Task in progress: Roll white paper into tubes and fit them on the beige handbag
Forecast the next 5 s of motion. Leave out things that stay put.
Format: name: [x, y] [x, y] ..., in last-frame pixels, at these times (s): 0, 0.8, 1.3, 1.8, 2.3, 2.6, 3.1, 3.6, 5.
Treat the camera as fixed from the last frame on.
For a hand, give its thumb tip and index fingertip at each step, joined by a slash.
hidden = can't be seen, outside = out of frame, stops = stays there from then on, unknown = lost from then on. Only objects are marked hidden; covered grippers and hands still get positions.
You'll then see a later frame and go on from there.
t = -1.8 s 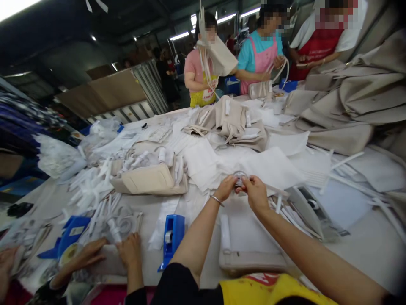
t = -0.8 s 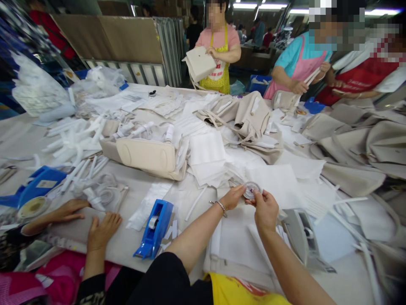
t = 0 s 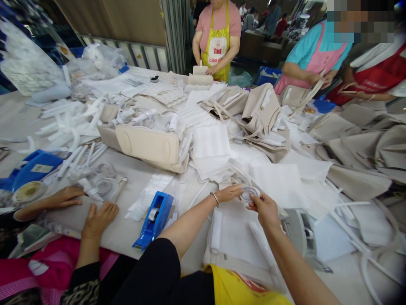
rolled white paper tube: [216, 229] [216, 229] [216, 229] [216, 229] [216, 229] [220, 233] [229, 230] [233, 226] [232, 224]
coiled wrapped bag strap: [250, 194] [241, 199] [234, 199] [235, 202] [232, 203] [232, 203] hidden hidden hidden
left hand: [245, 192]/[249, 194] [241, 200]/[245, 200] [232, 198]/[231, 204] [234, 208]/[233, 210] [221, 215]/[221, 206] [223, 227]/[217, 227] [233, 225]/[228, 219] [236, 222]/[233, 217] [234, 221]/[229, 216]
right hand: [251, 194]/[252, 196] [237, 203]/[239, 202] [230, 205]/[232, 203] [236, 208]/[233, 211] [231, 207]/[231, 212] [231, 208]/[231, 213] [233, 223]/[233, 227] [235, 219]/[232, 222] [299, 276]/[292, 271]

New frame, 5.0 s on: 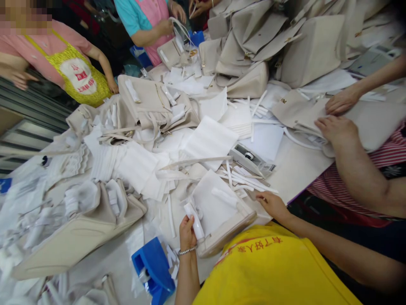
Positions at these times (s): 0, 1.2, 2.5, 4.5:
short flat beige strip: [251, 194] [251, 195] [242, 200] [240, 200]
right hand: [259, 198]/[256, 198] [255, 194]/[258, 196] [251, 210]/[240, 207] [253, 206]/[248, 204]

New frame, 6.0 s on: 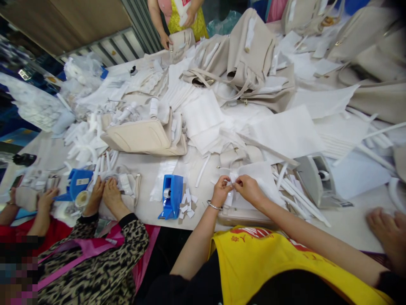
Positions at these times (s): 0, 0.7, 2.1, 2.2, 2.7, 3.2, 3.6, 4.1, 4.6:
short flat beige strip: hidden [235, 191] [245, 176] [245, 176] [244, 179] [240, 189] [242, 179] stops
right hand: [236, 184]/[236, 185] [239, 181]/[238, 180] [235, 187]/[235, 189] [235, 187]/[235, 189] [236, 192]/[230, 191] [233, 183]/[233, 185] [235, 188]/[236, 187] [240, 188]/[233, 186] [233, 187]/[234, 186]

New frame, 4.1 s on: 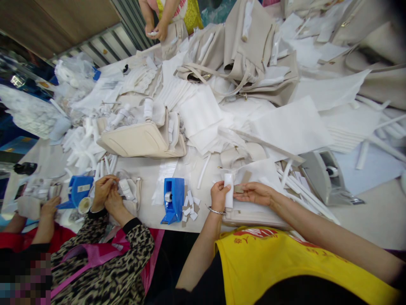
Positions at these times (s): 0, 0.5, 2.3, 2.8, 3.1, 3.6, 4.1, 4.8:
left hand: [231, 186]/[226, 182] [233, 187]/[230, 183] [231, 192]/[212, 180] [224, 187]/[221, 192] [229, 187]/[227, 191] [226, 189]/[229, 193] [227, 190]/[230, 192] [227, 194]/[228, 193]
right hand: [244, 190]/[236, 187] [236, 188]/[237, 188] [229, 186]/[233, 188] [230, 186]/[234, 190] [230, 186]/[233, 190] [230, 189]/[235, 194] [228, 189]/[237, 192] [230, 188]/[235, 195]

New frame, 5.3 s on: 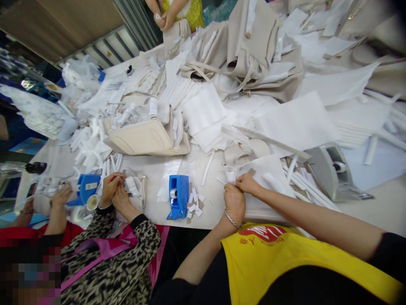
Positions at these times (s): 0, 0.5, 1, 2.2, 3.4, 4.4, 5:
rolled white paper tube: [231, 180] [231, 181] [235, 186] [240, 187] stops
left hand: [235, 192]/[232, 187] [235, 193]/[230, 184] [233, 186]/[232, 184] [243, 185]/[241, 186] [241, 186]/[236, 189] stops
right hand: [234, 184]/[240, 190] [230, 184]/[239, 188] [236, 184]/[241, 187] [360, 182]/[361, 183] [294, 196]/[292, 198] [243, 184]/[247, 187] [248, 187]/[249, 186]

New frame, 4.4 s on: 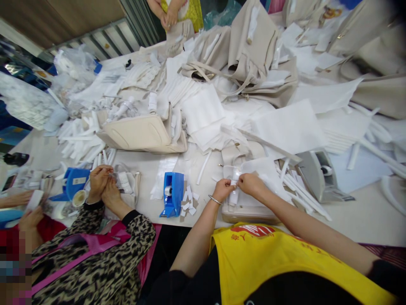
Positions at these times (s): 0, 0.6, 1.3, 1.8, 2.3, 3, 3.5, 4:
left hand: [237, 186]/[234, 188] [237, 186]/[233, 188] [228, 183]/[229, 189] [230, 183]/[230, 188] [232, 183]/[228, 177] [258, 188]/[259, 180] [260, 139]/[254, 134] [298, 180]/[295, 173]
right hand: [238, 183]/[241, 186] [243, 186]/[243, 185] [234, 182]/[236, 183] [238, 183]/[236, 186] [231, 182]/[235, 185] [274, 191]/[276, 182] [284, 186]/[279, 180] [323, 174]/[329, 151]

